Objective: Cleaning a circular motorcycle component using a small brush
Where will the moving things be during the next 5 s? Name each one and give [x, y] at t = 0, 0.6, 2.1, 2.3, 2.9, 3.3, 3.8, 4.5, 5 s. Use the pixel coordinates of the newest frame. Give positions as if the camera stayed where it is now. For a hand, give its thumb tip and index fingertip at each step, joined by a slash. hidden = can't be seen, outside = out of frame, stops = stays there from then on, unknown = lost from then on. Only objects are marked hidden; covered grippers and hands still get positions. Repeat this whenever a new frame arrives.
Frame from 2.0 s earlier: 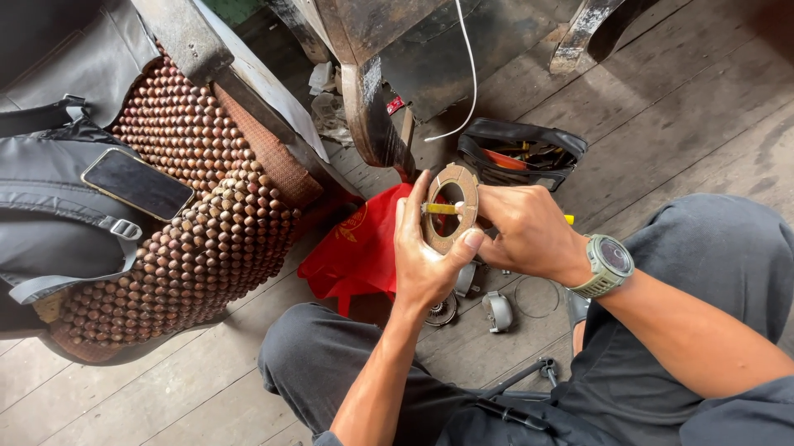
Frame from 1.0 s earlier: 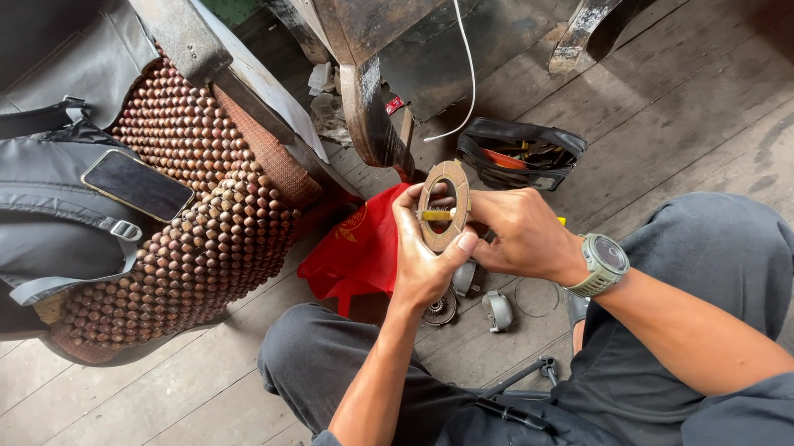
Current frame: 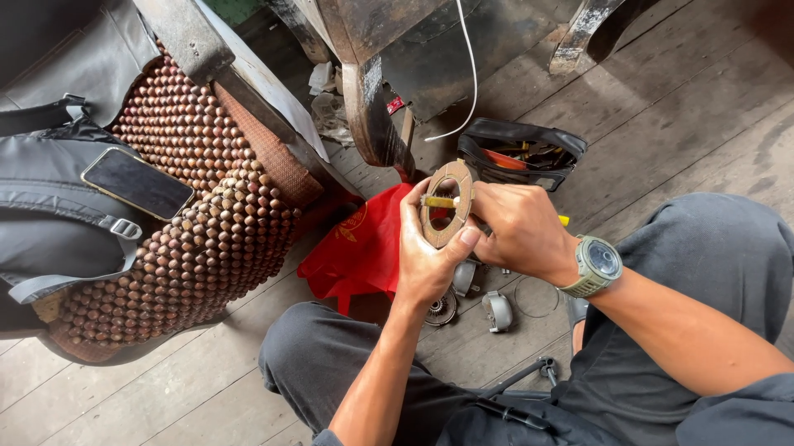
left hand: [478, 232]/[431, 177] [484, 249]/[429, 185] [483, 237]/[429, 169] [480, 237]/[434, 171] [468, 229]/[430, 189] [471, 229]/[429, 188] [473, 231]/[429, 192] stops
right hand: [466, 215]/[480, 224] [459, 231]/[486, 228] [457, 219]/[486, 224] [463, 215]/[489, 218] [471, 207]/[482, 215] [462, 213]/[482, 220] [465, 208]/[484, 215] stops

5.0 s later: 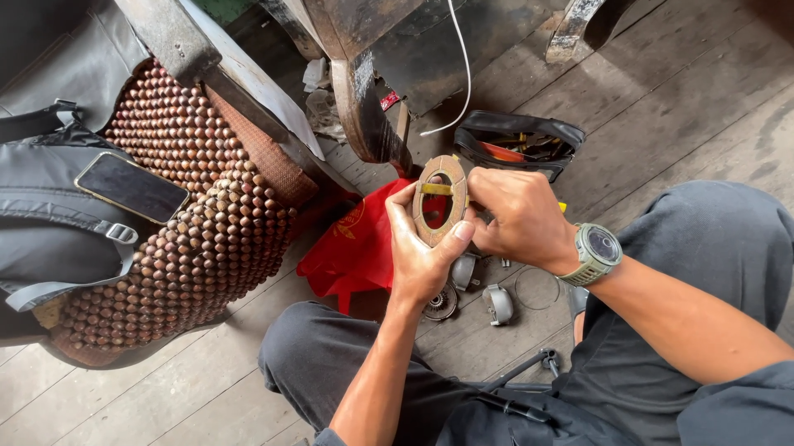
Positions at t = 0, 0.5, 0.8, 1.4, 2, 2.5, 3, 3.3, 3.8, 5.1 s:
brown ring-shaped clutch plate: [440, 202] [440, 201] [441, 200] [448, 195] [457, 191] [454, 197] [445, 195] [442, 196] [440, 195] [453, 182]
small yellow-handled brush tool: [474, 196] [474, 196] [478, 193] [481, 185] [489, 175] [487, 179] [486, 184] [474, 206] [473, 196] [487, 173]
left hand: [471, 230]/[421, 191] [468, 226]/[421, 187] [476, 227]/[421, 188] [491, 237]/[408, 170] [484, 241]/[417, 165] [485, 245]/[412, 157] [470, 232]/[424, 167] [468, 227]/[421, 169] [464, 223]/[417, 174] [470, 221]/[414, 173]
right hand: [463, 205]/[479, 212] [462, 205]/[478, 214] [472, 201]/[474, 185] [469, 200]/[453, 144] [484, 186]/[465, 138] [475, 186]/[459, 145] [481, 194]/[463, 142] [462, 214]/[465, 170] [468, 201]/[477, 204] [474, 174]/[468, 122]

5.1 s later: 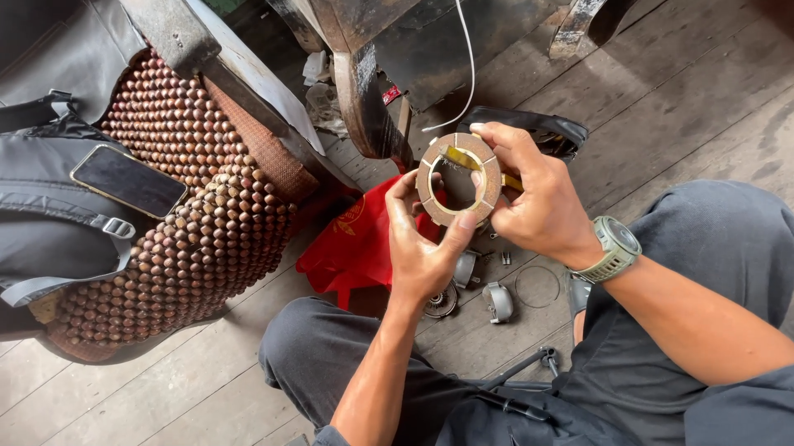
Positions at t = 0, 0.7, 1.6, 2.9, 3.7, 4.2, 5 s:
brown ring-shaped clutch plate: [458, 181] [461, 186] [454, 183] [448, 185] [448, 185] [450, 185] [465, 195]
small yellow-handled brush tool: [493, 172] [500, 177] [483, 188] [478, 199] [482, 191] [483, 190] [512, 193]
left hand: [475, 221]/[417, 172] [475, 233]/[431, 165] [467, 227]/[423, 164] [455, 233]/[425, 162] [452, 233]/[422, 161] [457, 233]/[421, 160] [475, 232]/[439, 172]
right hand: [480, 173]/[474, 120] [488, 181]/[476, 137] [471, 190]/[478, 204] [472, 197]/[482, 212] [477, 192]/[488, 206] [478, 191]/[489, 205] [502, 194]/[494, 144]

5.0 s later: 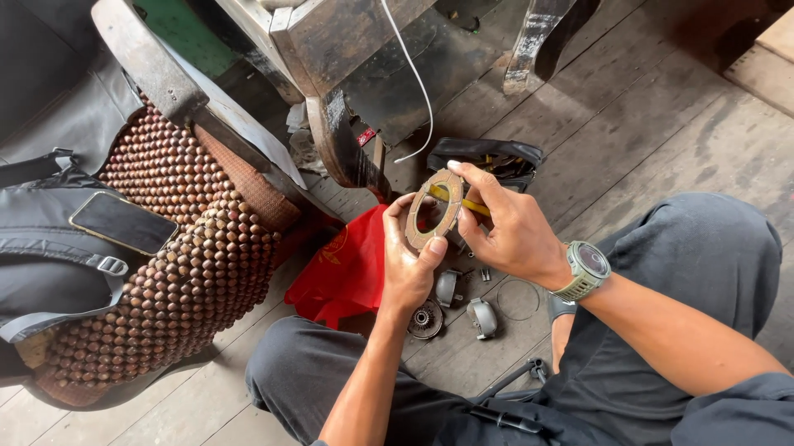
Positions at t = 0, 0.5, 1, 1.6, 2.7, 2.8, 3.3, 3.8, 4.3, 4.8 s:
brown ring-shaped clutch plate: [434, 211] [443, 223] [447, 230] [456, 229] [444, 223] stops
small yellow-handled brush tool: [473, 206] [479, 220] [481, 229] [488, 221] [477, 219] [469, 234] [473, 229] [476, 226] [478, 225] [481, 221]
left hand: [444, 241]/[412, 194] [460, 256]/[418, 202] [466, 261]/[423, 204] [486, 269]/[429, 195] [470, 255]/[416, 201] [470, 254]/[416, 200] [469, 253]/[423, 202] stops
right hand: [465, 207]/[453, 164] [470, 224]/[457, 175] [469, 234]/[461, 190] [469, 219]/[460, 181] [470, 221]/[474, 216] [457, 239]/[469, 236] [462, 229]/[476, 241] [468, 226]/[482, 236] [470, 229]/[485, 237] [473, 224]/[483, 225]

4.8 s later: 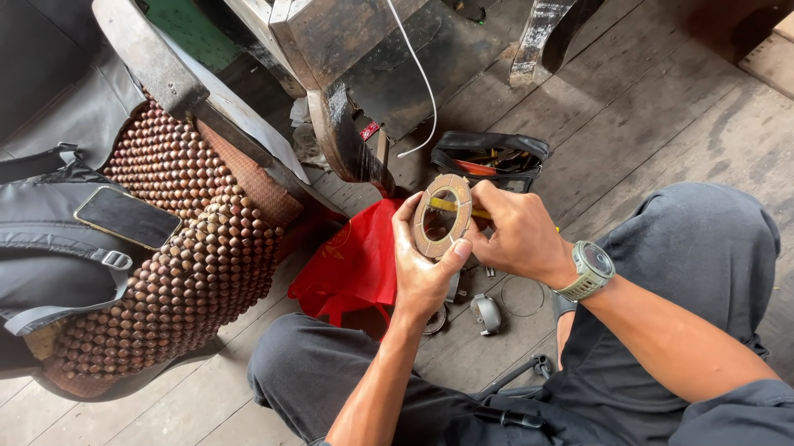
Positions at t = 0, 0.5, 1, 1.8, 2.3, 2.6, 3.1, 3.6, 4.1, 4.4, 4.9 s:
brown ring-shaped clutch plate: [442, 217] [439, 214] [462, 204] [450, 220] [454, 218] [452, 219] [440, 218] [436, 215] [433, 216] stops
small yellow-handled brush tool: [476, 213] [473, 209] [485, 200] [474, 215] [477, 214] [476, 217] [470, 224] [467, 219] [454, 231] [452, 232] [462, 217]
left hand: [467, 247]/[418, 194] [466, 241]/[416, 196] [485, 253]/[431, 195] [469, 250]/[424, 187] [473, 254]/[418, 186] [473, 254]/[407, 181] [464, 248]/[389, 182] [458, 244]/[385, 184] [460, 239]/[383, 184] [462, 239]/[382, 184] [459, 235]/[376, 187]
right hand: [468, 217]/[479, 217] [466, 216]/[454, 170] [469, 199]/[465, 144] [463, 224]/[452, 166] [459, 219]/[453, 152] [460, 227]/[455, 152] [440, 227]/[460, 201] [466, 218]/[473, 227] [443, 231]/[463, 250] [444, 232]/[462, 254] [453, 222]/[471, 239]

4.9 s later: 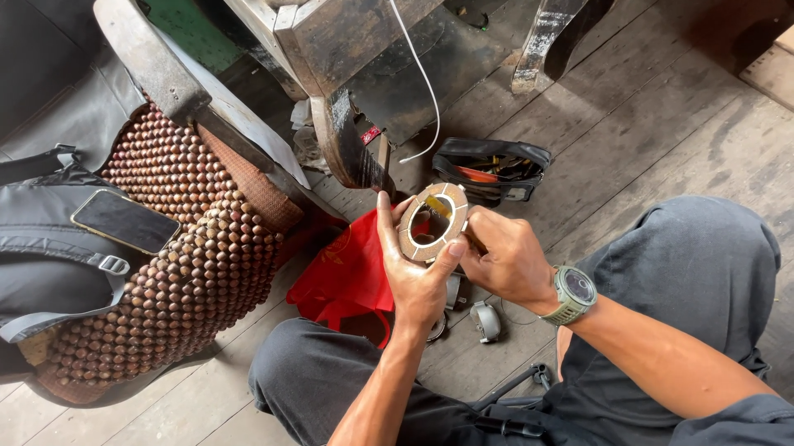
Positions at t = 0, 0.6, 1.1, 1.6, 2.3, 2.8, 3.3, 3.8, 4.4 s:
left hand: [464, 247]/[379, 196] [462, 246]/[384, 197] [458, 247]/[378, 197] [462, 250]/[379, 195] [461, 250]/[381, 194] [460, 255]/[380, 188] [467, 256]/[387, 186] [469, 259]/[387, 186] [470, 262]/[387, 186]
right hand: [457, 233]/[475, 251] [454, 236]/[468, 250] [453, 234]/[471, 248] [458, 234]/[475, 246] [459, 236]/[472, 240] [456, 230]/[463, 232] [446, 242]/[462, 248] [454, 242]/[463, 249] [463, 233]/[468, 234]

